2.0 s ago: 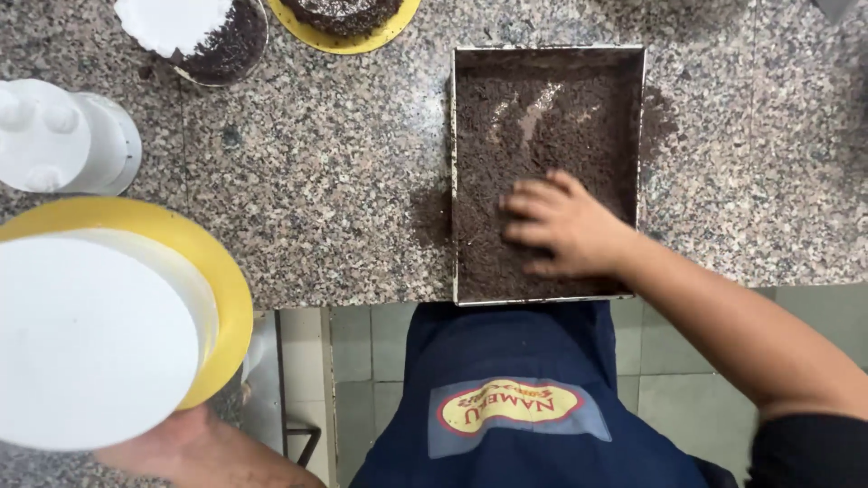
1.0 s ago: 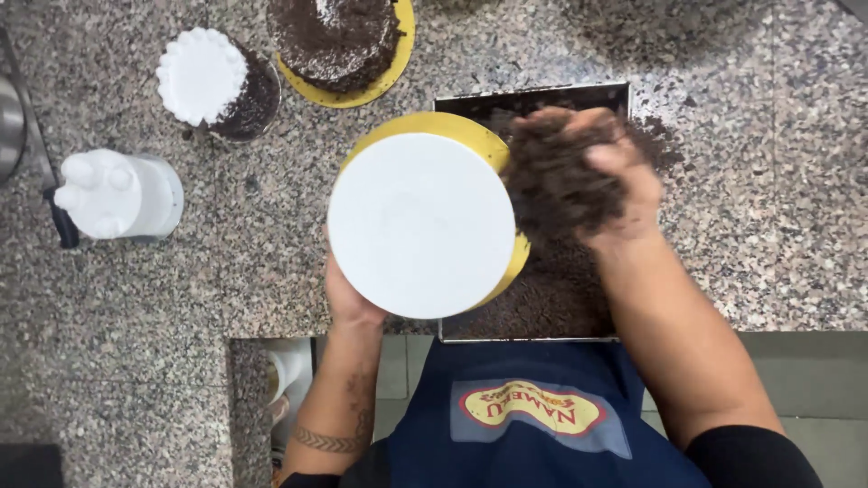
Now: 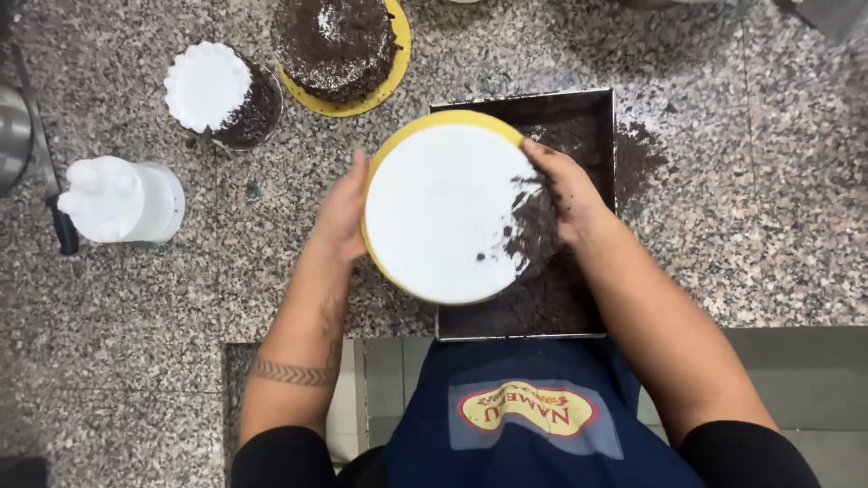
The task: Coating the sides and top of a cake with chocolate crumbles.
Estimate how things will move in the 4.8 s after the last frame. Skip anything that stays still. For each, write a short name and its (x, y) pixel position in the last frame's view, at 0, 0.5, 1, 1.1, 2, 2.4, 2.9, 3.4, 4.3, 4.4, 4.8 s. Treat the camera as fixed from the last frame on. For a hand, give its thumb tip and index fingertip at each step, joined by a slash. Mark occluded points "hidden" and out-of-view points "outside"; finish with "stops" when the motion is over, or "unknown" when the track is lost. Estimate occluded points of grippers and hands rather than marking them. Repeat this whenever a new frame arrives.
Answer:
large white frosted cake on yellow board: (458, 210) (425, 157) (410, 157) (401, 154) (451, 207) (478, 208) (447, 157) (432, 153) (424, 173) (448, 180) (470, 192)
chocolate crumbles: (542, 287) (542, 287) (542, 287) (532, 242) (528, 170) (553, 272) (553, 272) (553, 272) (592, 157) (560, 145) (568, 158)
left hand: (355, 152)/(406, 163) (322, 185)/(370, 145) (304, 193)/(344, 156) (315, 193)/(351, 160) (379, 226)/(414, 204) (382, 175)/(425, 164) (334, 171)/(383, 140) (319, 171)/(360, 140) (356, 208)/(387, 182) (372, 207)/(407, 185) (371, 201)/(415, 180)
right hand: (533, 140)/(508, 148) (588, 136)/(579, 97) (531, 195)/(532, 153) (514, 250)/(516, 187) (561, 160)/(524, 105) (554, 118)/(534, 133) (604, 146)/(586, 110) (551, 177)/(547, 138) (638, 131)/(600, 113) (590, 130)/(577, 101) (629, 114)/(553, 81)

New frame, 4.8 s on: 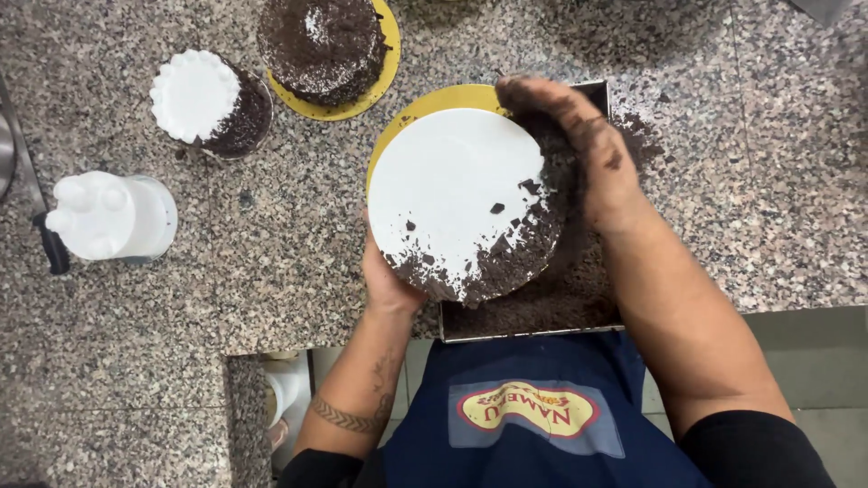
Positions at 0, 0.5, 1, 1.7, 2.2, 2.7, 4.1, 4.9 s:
large white frosted cake on yellow board: (465, 199) (482, 174) (555, 155) (550, 145) (428, 172) (426, 187) (411, 214) (466, 254)
chocolate crumbles: (556, 163) (539, 293) (539, 293) (539, 293) (539, 293) (539, 293) (583, 189) (557, 187)
left hand: (366, 213)/(410, 190) (367, 182)/(416, 155) (387, 220)/(374, 194) (405, 223)/(417, 222) (313, 204)/(355, 164) (297, 183)/(339, 152) (334, 244)/(361, 221) (366, 221)/(409, 210)
right hand: (609, 118)/(534, 88) (610, 135)/(564, 134) (646, 129)/(609, 107) (640, 136)/(599, 111) (555, 190)/(543, 165) (565, 174)/(538, 138) (620, 173)/(582, 145) (595, 132)/(530, 118)

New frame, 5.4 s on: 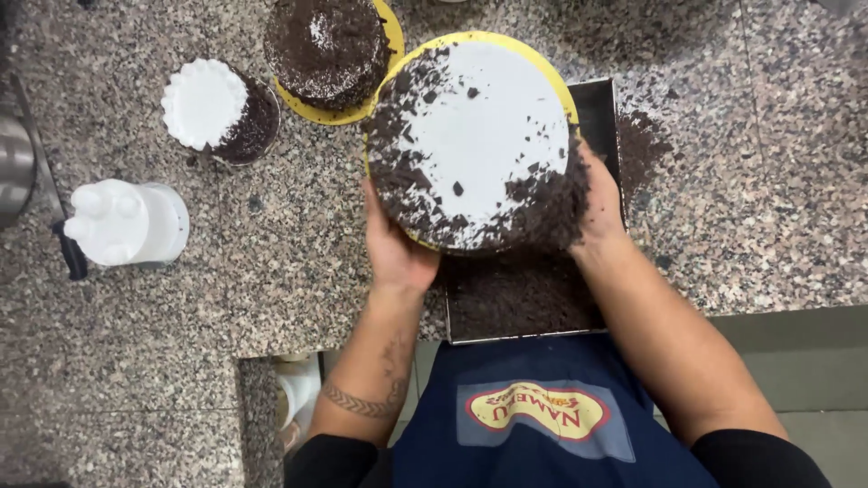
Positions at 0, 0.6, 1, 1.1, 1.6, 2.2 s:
large white frosted cake on yellow board: (471, 145) (444, 142) (432, 141) (423, 131) (412, 171) (436, 191)
chocolate crumbles: (529, 287) (529, 287) (529, 287) (529, 287) (556, 246) hidden
left hand: (363, 176)/(405, 146) (321, 156)/(368, 139) (311, 161)/(353, 136) (315, 165)/(352, 140) (330, 197)/(370, 173) (358, 220)/(390, 196)
right hand: (573, 135)/(545, 125) (583, 153)/(561, 115) (575, 146)/(562, 115) (539, 186)/(536, 144) (541, 305)/(521, 247) (600, 155)/(574, 126)

